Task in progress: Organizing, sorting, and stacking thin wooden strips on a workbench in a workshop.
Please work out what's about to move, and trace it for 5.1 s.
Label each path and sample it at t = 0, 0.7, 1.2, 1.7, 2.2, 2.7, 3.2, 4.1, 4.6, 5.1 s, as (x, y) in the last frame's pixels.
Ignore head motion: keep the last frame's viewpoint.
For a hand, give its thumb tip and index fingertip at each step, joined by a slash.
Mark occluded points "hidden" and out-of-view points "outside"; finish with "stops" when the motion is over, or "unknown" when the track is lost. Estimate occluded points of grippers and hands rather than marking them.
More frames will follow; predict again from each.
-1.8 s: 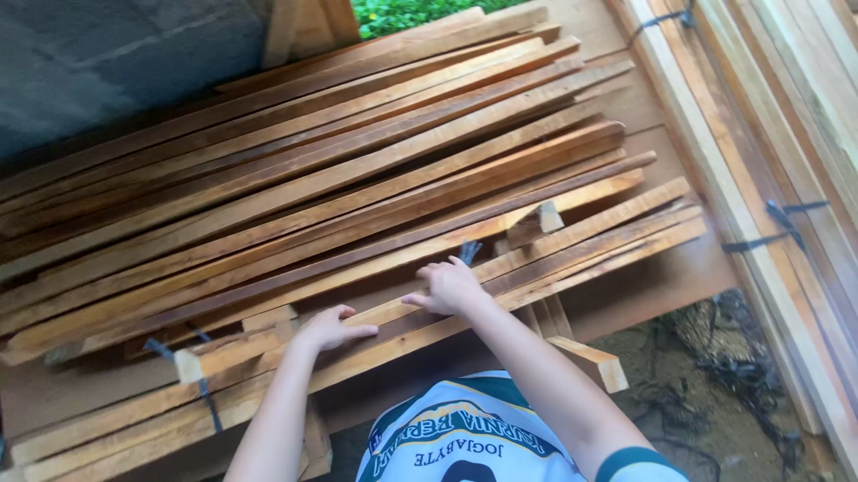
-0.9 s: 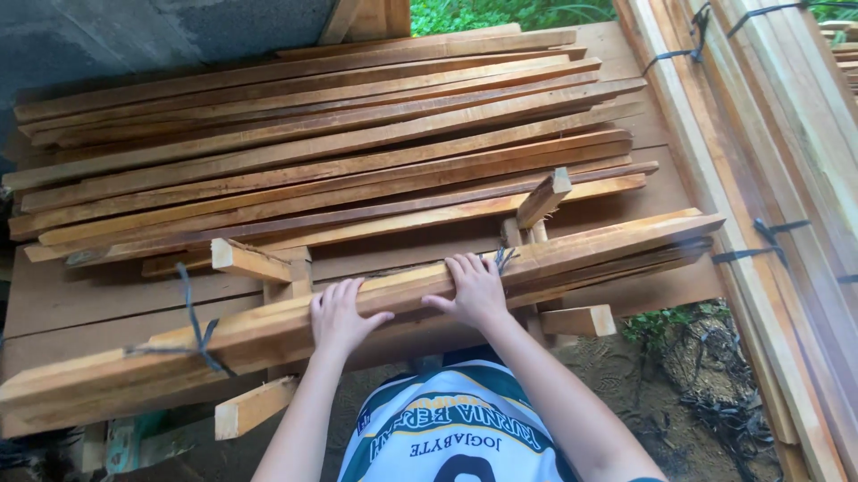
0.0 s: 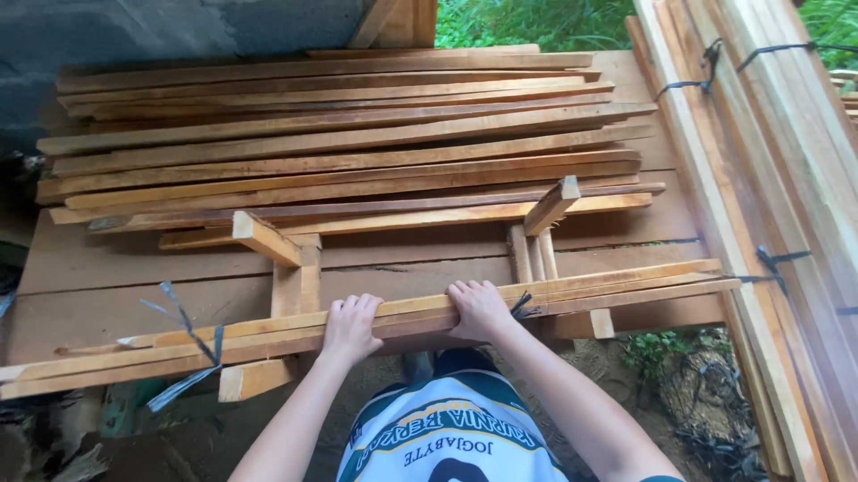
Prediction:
tied bundle of wooden strips: (382, 325) (387, 319) (369, 315) (337, 319) (277, 315) (293, 318) (343, 312) (386, 325) (388, 324) (380, 324)
left hand: (373, 340)/(379, 304) (403, 342)/(392, 302) (370, 314)/(361, 305) (146, 387)/(159, 374) (191, 335)/(221, 310) (186, 324)/(230, 314) (316, 385)/(338, 382) (391, 305)/(402, 322) (388, 308)/(405, 326) (361, 314)/(364, 339)
right hand: (453, 334)/(455, 296) (441, 337)/(450, 302) (407, 308)/(413, 287) (215, 324)/(242, 319) (177, 321)/(204, 319) (173, 318)/(199, 311) (359, 279)/(366, 277) (411, 313)/(418, 304) (444, 303)/(449, 300) (417, 289)/(434, 293)

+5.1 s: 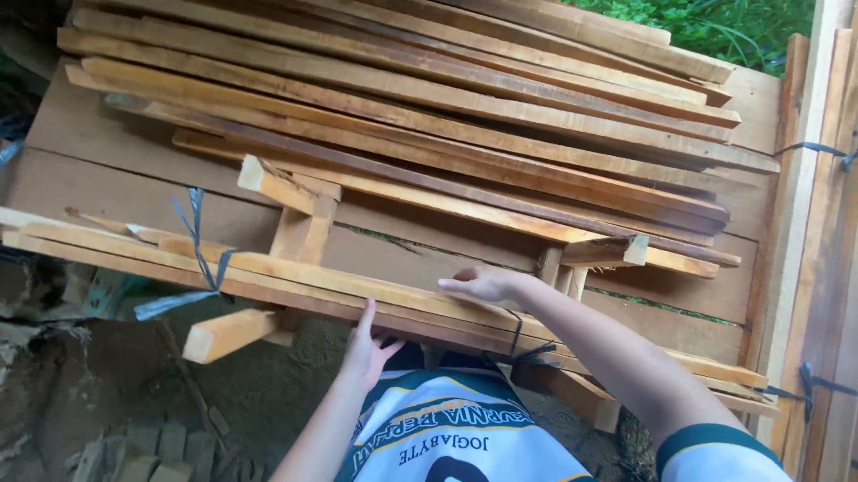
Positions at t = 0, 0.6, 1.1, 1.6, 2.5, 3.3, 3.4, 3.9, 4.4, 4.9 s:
tied bundle of wooden strips: (389, 309) (384, 305) (391, 303) (412, 322) (427, 318) (419, 333) (420, 341) (377, 319) (379, 308) (375, 326)
left hand: (372, 293)/(369, 311) (343, 288)/(358, 301) (338, 289)/(356, 293) (347, 316)/(347, 333) (539, 355)/(526, 322) (489, 356)/(492, 331) (447, 352)/(451, 347) (339, 325)/(344, 338) (345, 333)/(353, 327) (367, 362)/(367, 368)
right hand: (439, 284)/(454, 289) (412, 278)/(444, 300) (413, 277)/(444, 287) (449, 285)/(451, 282) (546, 355)/(516, 343) (475, 374)/(463, 387) (453, 363)/(452, 368) (388, 306)/(419, 304) (392, 331)/(430, 295) (397, 349)/(425, 306)

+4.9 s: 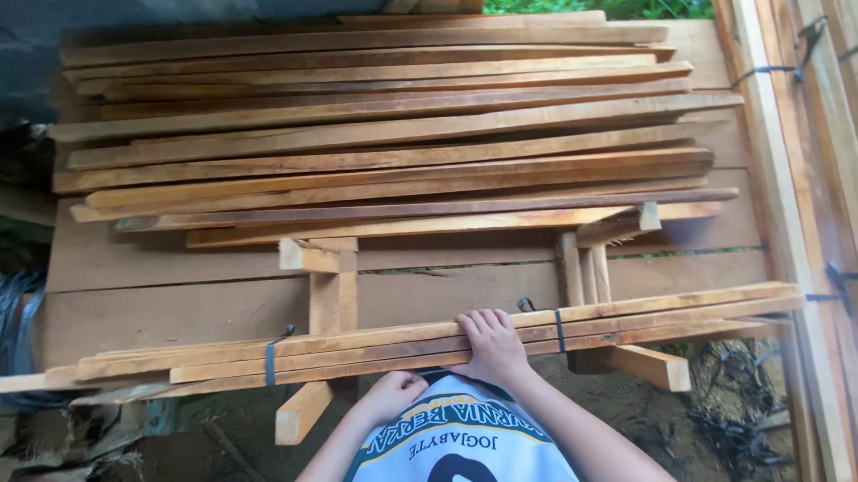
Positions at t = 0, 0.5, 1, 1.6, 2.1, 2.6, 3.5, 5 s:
tied bundle of wooden strips: (422, 348) (437, 358) (437, 358) (454, 346) (455, 353) (427, 349) (401, 349) (426, 331)
left hand: (423, 386)/(423, 392) (540, 353)/(528, 325) (562, 369)/(540, 325) (550, 359)/(543, 320) (555, 367)/(556, 320) (427, 369)/(426, 326) (370, 357)/(395, 378) (456, 364)/(458, 374)
right hand: (447, 364)/(460, 316) (568, 360)/(563, 365) (597, 319)/(554, 326) (611, 318)/(562, 323) (574, 346)/(543, 369) (456, 370)/(450, 317) (418, 322)/(449, 323) (531, 348)/(518, 364)

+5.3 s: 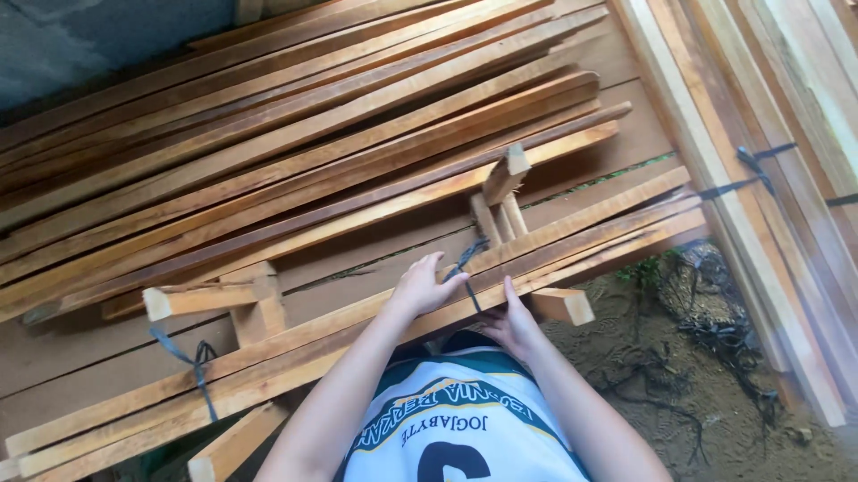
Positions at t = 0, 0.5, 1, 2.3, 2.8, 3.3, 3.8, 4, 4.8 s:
tied bundle of wooden strips: (369, 331) (369, 331) (380, 327) (370, 331) (369, 329) (371, 341) (382, 340) (377, 338) (408, 341)
left hand: (464, 277)/(443, 255) (485, 291)/(463, 266) (479, 318)/(456, 261) (379, 358)/(354, 304) (333, 365)/(336, 370) (286, 378)/(315, 362) (289, 382)/(315, 366) (277, 392)/(310, 370) (265, 379)/(317, 340)
right hand: (508, 268)/(489, 297) (493, 260)/(470, 286) (496, 263)/(478, 287) (418, 339)/(396, 281) (399, 318)/(406, 278) (429, 305)/(449, 282) (434, 305)/(456, 283) (445, 292)/(472, 272) (566, 337)/(593, 301)

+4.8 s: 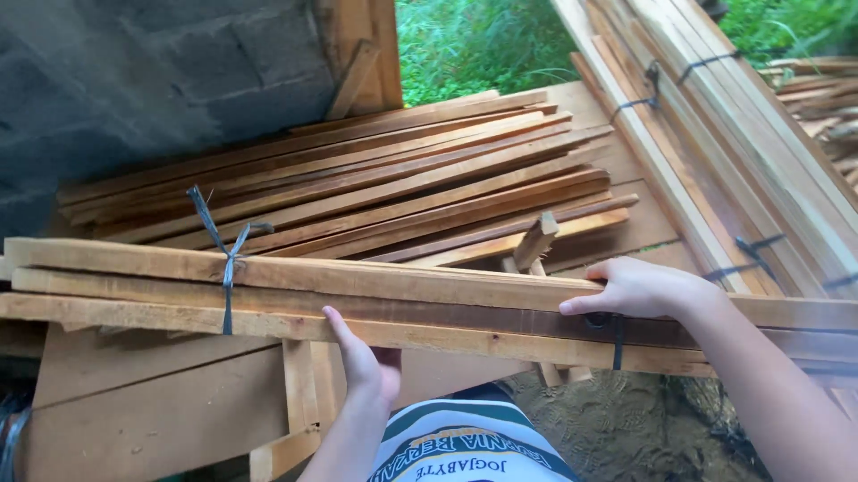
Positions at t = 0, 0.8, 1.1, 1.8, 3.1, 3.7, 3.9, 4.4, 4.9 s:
tied bundle of wooden strips: (436, 311) (625, 293) (691, 268) (665, 198) (678, 156) (694, 167) stops
left hand: (324, 315)/(358, 315) (625, 215)/(584, 239) (713, 173)/(666, 209) (650, 120)/(635, 145) (683, 177)/(683, 198) (758, 198)/(700, 213) (743, 210)/(690, 218) (732, 201)/(680, 212) (742, 199)/(692, 212)
right hand: (565, 312)/(590, 298) (758, 375)/(758, 391) (803, 346)/(798, 371) (760, 247)/(739, 277) (703, 264)/(759, 248) (728, 274)/(764, 251) (733, 269)/(771, 248) (748, 262)/(780, 237) (738, 264)/(769, 247)

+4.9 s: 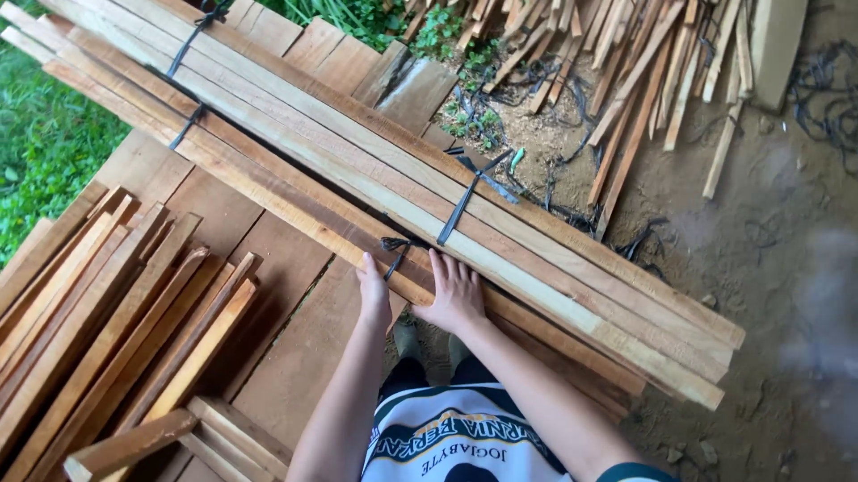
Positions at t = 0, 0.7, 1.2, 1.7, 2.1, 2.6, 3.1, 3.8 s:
tied bundle of wooden strips: (315, 208) (336, 197) stops
left hand: (365, 243)/(357, 263) (367, 312)/(339, 302) outside outside outside outside outside outside
right hand: (413, 309)/(434, 249) (414, 317)/(419, 281) (305, 456)/(297, 423) outside outside outside outside (100, 457)/(108, 429)

